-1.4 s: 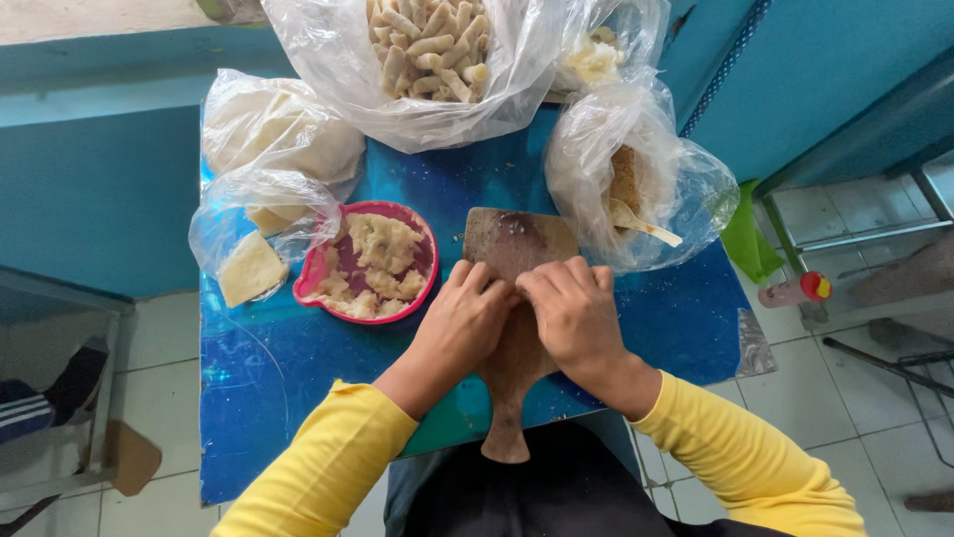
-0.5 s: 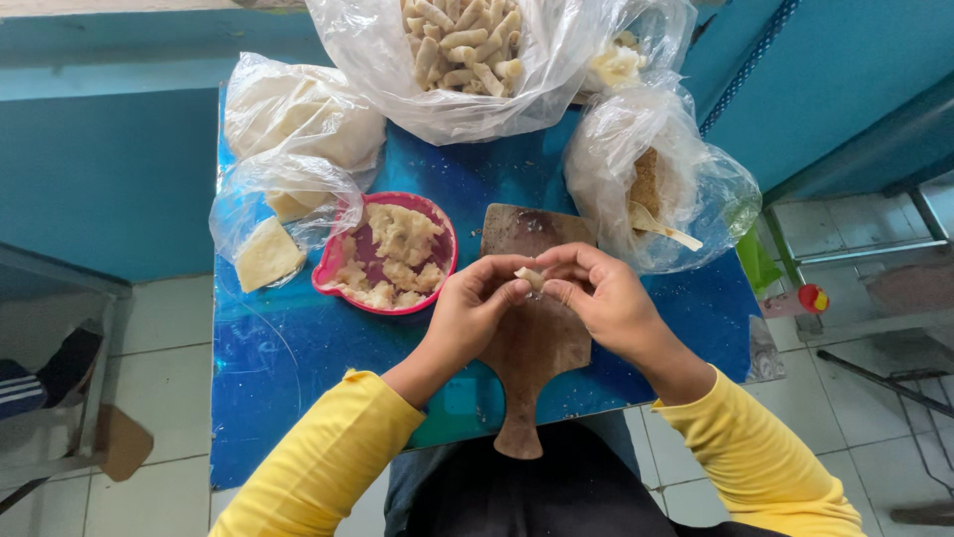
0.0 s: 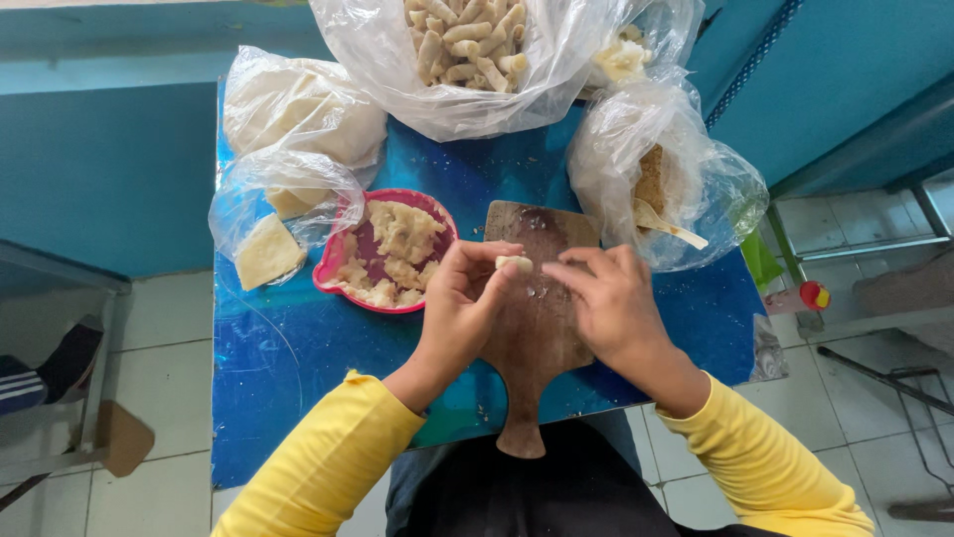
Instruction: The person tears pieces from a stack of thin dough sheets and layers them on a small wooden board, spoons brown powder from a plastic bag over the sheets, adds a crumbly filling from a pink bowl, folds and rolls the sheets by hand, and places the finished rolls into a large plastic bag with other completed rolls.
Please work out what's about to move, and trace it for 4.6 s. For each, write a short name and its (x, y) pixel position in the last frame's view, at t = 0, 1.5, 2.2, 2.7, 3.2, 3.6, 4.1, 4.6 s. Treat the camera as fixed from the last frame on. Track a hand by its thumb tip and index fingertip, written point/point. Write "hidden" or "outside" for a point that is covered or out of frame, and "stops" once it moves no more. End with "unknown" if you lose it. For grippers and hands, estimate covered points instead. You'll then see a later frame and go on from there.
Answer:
large plastic bag of rolls: (462, 54) (462, 54) (462, 54) outside outside outside (434, 4) outside
left hand: (511, 269)/(505, 253) (521, 158)/(524, 127) (357, 22)/(300, 15) outside outside (382, 9)/(358, 20) (359, 37)/(327, 22) outside
right hand: (572, 290)/(543, 267) (558, 321)/(580, 307) (551, 293)/(562, 261) outside outside (440, 8)/outside (449, 74)/(389, 7) outside

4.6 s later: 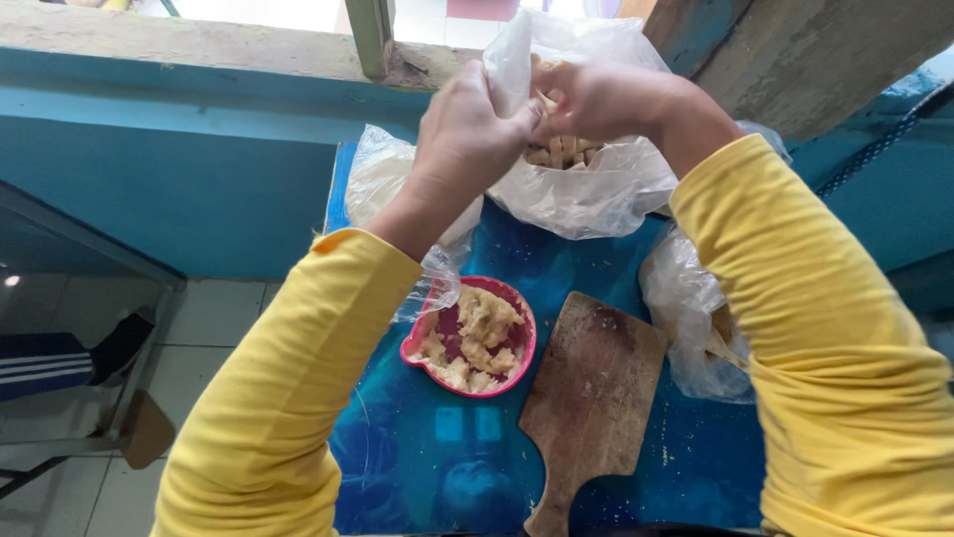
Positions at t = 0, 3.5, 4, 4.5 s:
large plastic bag of rolls: (578, 142) (552, 127) (584, 122) (622, 116)
left hand: (535, 106)/(491, 88) outside/(501, 6) unknown
right hand: (529, 137)/(514, 94) outside/(646, 14) unknown

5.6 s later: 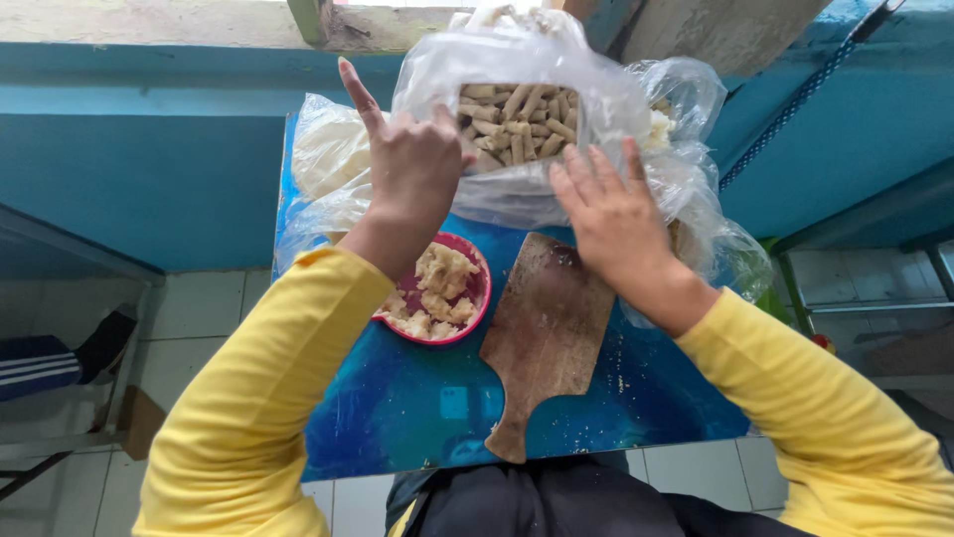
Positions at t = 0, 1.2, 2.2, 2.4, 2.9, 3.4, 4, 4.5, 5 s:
small wooden board: (546, 325) (547, 325) (558, 342) stops
thin stack of dough sheets: hidden (329, 289) (533, 299) (535, 290) (533, 298) (518, 304) (497, 293) (530, 303) (509, 301)
single thin dough sheet: hidden hidden hidden hidden hidden (563, 290) (541, 289) (549, 284) (549, 284)
left hand: (471, 154)/(439, 95) (321, 310)/(313, 306) (510, 304)/(533, 289) (509, 309)/(532, 295) (518, 310)/(520, 307) (490, 311)/(491, 301) (472, 307)/(479, 293) (520, 322)/(521, 317) (489, 310)/(495, 300)
right hand: (571, 205)/(558, 175) (553, 407)/(547, 378) (541, 303)/(545, 290) (541, 305)/(545, 291) (565, 298)/(559, 292) (579, 279)/(567, 267) (536, 323)/(538, 298) (546, 320)/(545, 304) (631, 280)/(622, 270)

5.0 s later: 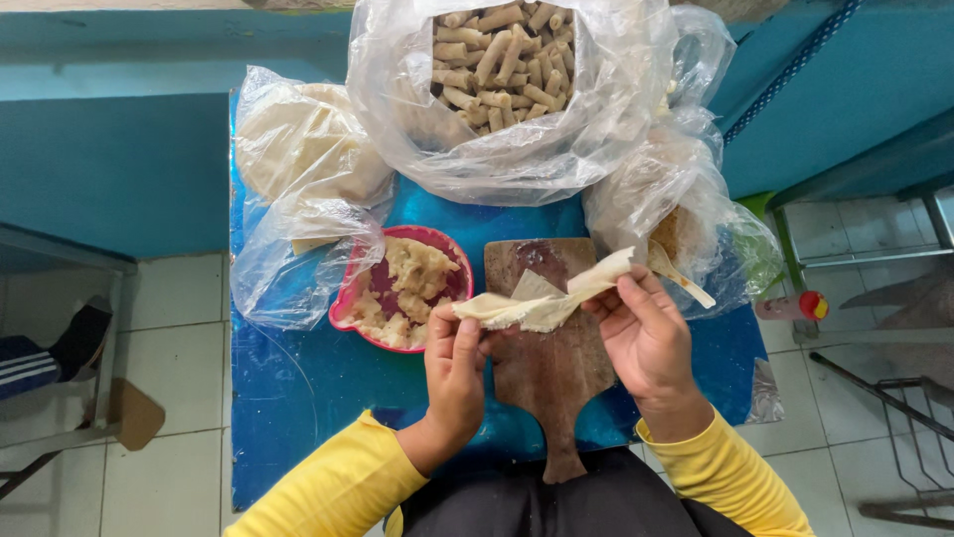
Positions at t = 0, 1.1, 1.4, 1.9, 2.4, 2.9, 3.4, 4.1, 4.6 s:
thin stack of dough sheets: (492, 310) (477, 307) (488, 307) (535, 333) (493, 341) (466, 350) (504, 348) (544, 338) (543, 342)
single thin dough sheet: (589, 283) (538, 298) (542, 297) (542, 297) (542, 297) hidden hidden hidden hidden
single thin dough sheet: hidden hidden hidden hidden (539, 334) (536, 312) (541, 306) (541, 306) hidden
left hand: (469, 322)/(476, 310) (455, 319)/(458, 301) (481, 322)/(478, 310) (520, 343)/(510, 342) (494, 352)/(468, 316) (458, 361)/(423, 318) (488, 364)/(460, 317) (532, 355)/(504, 304) (531, 370)/(521, 325)
right hand: (628, 281)/(618, 269) (536, 331)/(536, 319) (529, 349)/(545, 315) (568, 329)/(558, 319) (570, 328)/(554, 320) (550, 344)/(544, 320) (538, 373)/(544, 336) (565, 335)/(561, 318) (564, 343)/(565, 315)

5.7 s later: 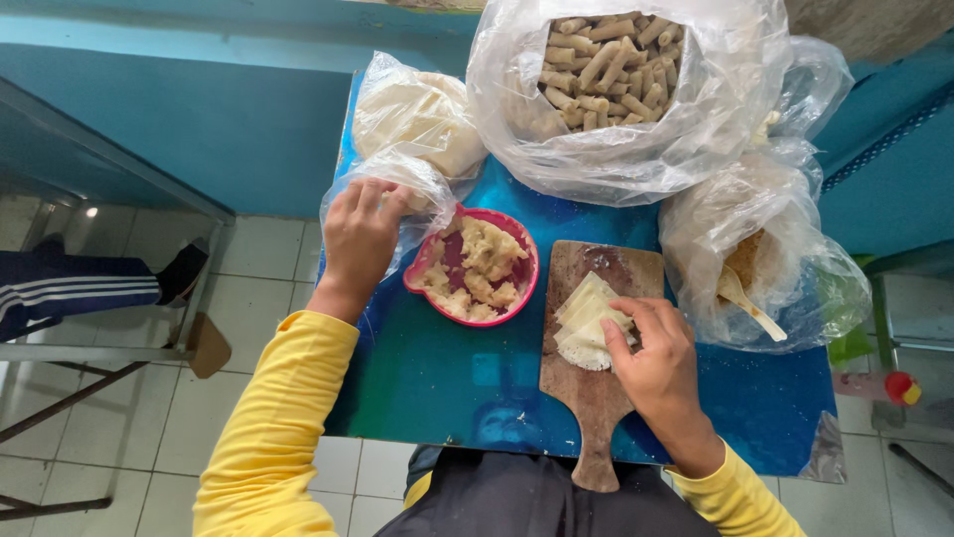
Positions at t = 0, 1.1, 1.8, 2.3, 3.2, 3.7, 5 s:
thick stack of dough sheets: hidden (318, 277) (565, 337) (567, 341) (540, 348) (533, 361) (555, 388)
single thin dough sheet: hidden hidden hidden hidden (667, 317) (606, 327) (610, 329)
left hand: (395, 207)/(405, 192) (325, 281)/(308, 267) (519, 345)/(558, 314) (543, 353)/(567, 324) (503, 342)/(538, 316) (499, 344)/(535, 326) (533, 362)/(568, 357)
right hand: (607, 323)/(617, 303) (609, 344)/(614, 327) (566, 380)/(580, 355) (573, 372)/(580, 360) (674, 330)/(674, 318) (594, 377)/(592, 355) (629, 324)/(628, 310)

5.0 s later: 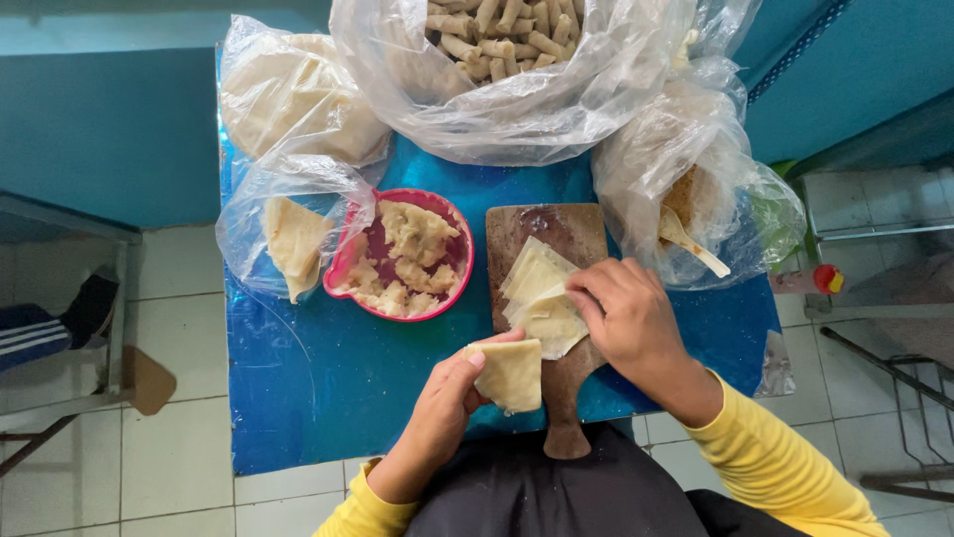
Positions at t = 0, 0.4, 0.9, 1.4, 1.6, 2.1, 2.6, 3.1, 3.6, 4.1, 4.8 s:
thick stack of dough sheets: (510, 373) (511, 373) (519, 334) (520, 341) (499, 334) (479, 331) (484, 333) (496, 333) (483, 333) (487, 335) (518, 338)
single thin dough sheet: hidden hidden hidden (579, 321) (612, 298) (554, 327) (623, 282) (601, 289) (547, 329) (556, 335) (568, 319)
left hand: (480, 353)/(517, 337) (481, 353)/(518, 335) (499, 341)/(524, 307) (477, 336)/(512, 308) (452, 338)/(486, 302) (432, 340)/(459, 301) (439, 335)/(471, 300) (454, 331)/(488, 300) (439, 332)/(474, 301) (443, 337)/(475, 301) (516, 370)/(517, 319)
right hand: (574, 292)/(570, 277) (574, 300)/(568, 280) (535, 353)/(537, 338) (619, 303)/(592, 290) (628, 299)/(616, 283) (562, 366)/(552, 341) (637, 301)/(642, 290) (611, 295)/(602, 283) (554, 364)/(540, 339) (539, 385)/(544, 345) (535, 370)/(533, 357)

